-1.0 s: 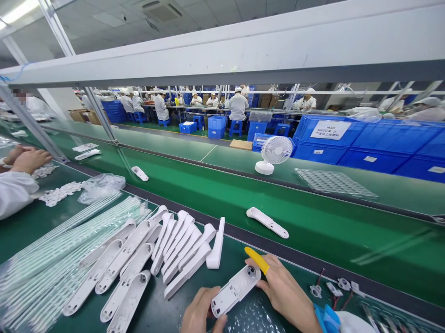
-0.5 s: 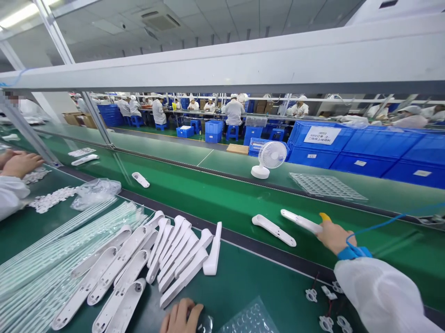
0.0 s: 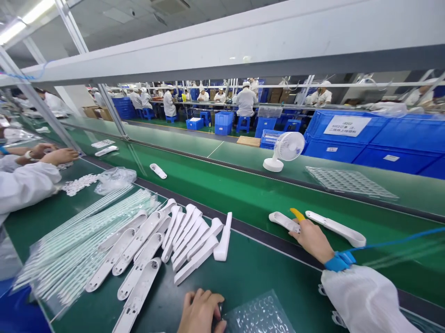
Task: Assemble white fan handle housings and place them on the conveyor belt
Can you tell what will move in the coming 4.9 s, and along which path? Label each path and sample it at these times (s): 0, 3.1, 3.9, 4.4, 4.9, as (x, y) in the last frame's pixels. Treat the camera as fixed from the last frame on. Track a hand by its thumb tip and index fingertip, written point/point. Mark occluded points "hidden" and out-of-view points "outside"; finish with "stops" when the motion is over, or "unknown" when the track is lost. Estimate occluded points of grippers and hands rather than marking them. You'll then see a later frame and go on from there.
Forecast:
white fan handle housing: (287, 223) (244, 301) (242, 309) stops
left hand: (214, 323)/(224, 306) (244, 305)/(232, 284) (239, 323)/(229, 300) (233, 325)/(226, 313) unknown
right hand: (290, 230)/(288, 223) (277, 294)/(269, 299) (267, 293)/(266, 310) (270, 315)/(257, 287) (268, 305)/(255, 286)

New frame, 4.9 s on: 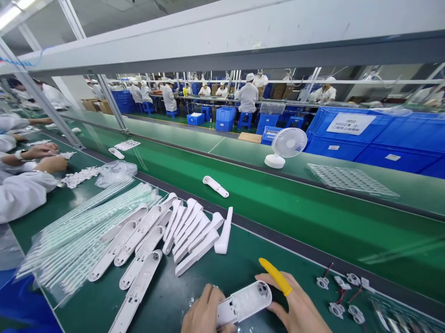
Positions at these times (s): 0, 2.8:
white fan handle housing: (243, 302) (320, 229)
white fan handle housing: (216, 186) (264, 204)
right hand: (268, 296)/(256, 278) (268, 211)/(270, 209)

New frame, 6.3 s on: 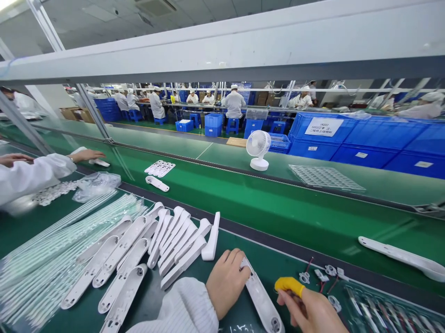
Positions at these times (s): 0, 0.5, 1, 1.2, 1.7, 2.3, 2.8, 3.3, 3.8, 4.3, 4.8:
white fan handle housing: (261, 298) (246, 278) (235, 287) (234, 288) (232, 295) (233, 299) (237, 302) (260, 222) (272, 225) stops
clear plastic film sheet: (242, 327) (242, 327) (242, 327) (242, 327) (242, 327) (242, 327) (242, 327) (242, 327) (251, 318) (238, 323) (236, 325)
left hand: (243, 268)/(243, 272) (225, 291)/(237, 274) (219, 307)/(229, 287) (219, 310)/(229, 288) (218, 326)/(226, 302) outside/(226, 307) (218, 332)/(228, 304) outside/(237, 316) outside/(243, 320) (230, 321)/(239, 317) (231, 319)/(241, 324)
right hand: (276, 287)/(286, 316) (273, 280)/(288, 309) (261, 281)/(267, 302) (265, 283)/(265, 296) (263, 291)/(251, 273) (264, 297)/(253, 277) (263, 301)/(252, 283) (279, 230)/(275, 223) (274, 245)/(271, 236) (247, 299)/(247, 306) (246, 305)/(243, 317)

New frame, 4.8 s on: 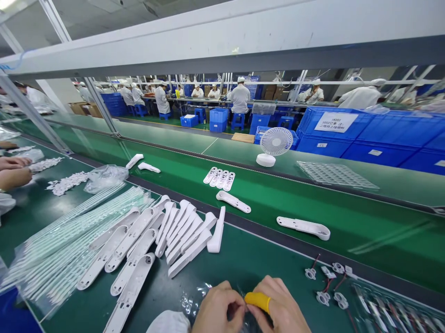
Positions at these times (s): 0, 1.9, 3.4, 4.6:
white fan handle housing: (234, 202) (248, 293) (241, 286) (268, 212)
clear plastic film sheet: (248, 314) hidden hidden outside
left hand: (236, 308)/(245, 314) (237, 290)/(233, 272) (229, 305)/(234, 285) outside/(244, 310)

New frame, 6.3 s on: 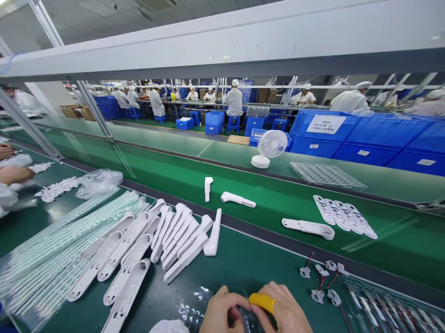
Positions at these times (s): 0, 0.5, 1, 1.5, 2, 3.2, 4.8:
white fan handle housing: (238, 199) (238, 199) (259, 228) hidden (241, 276) (239, 281) (359, 243)
white fan handle housing: (208, 189) (208, 189) (208, 189) (208, 189) (208, 189) (208, 189) (314, 212)
right hand: (256, 297)/(249, 305) (265, 219)/(262, 220) (270, 222)/(269, 226) (283, 324)/(261, 324) (265, 268)/(273, 288) (264, 282)/(256, 264) (313, 217)/(313, 221)

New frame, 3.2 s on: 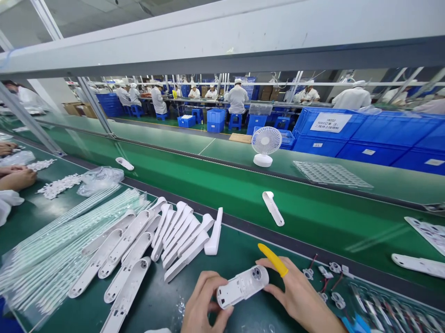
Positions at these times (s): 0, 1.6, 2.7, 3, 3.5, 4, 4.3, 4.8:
white fan handle housing: (242, 286) (373, 249) stops
white fan handle housing: (273, 208) (317, 212) (249, 254) (249, 254) (249, 254) (252, 258) (243, 286) (243, 302)
clear plastic film sheet: hidden hidden (240, 312) (242, 315) (253, 318) (253, 322) (253, 325) (253, 329)
right hand: (266, 283)/(258, 265) (316, 217)/(316, 221) (246, 283)/(243, 289) (246, 289)/(243, 297) (268, 262)/(265, 266) (250, 253)/(248, 262) (253, 272)/(247, 274) (259, 280)/(277, 298)

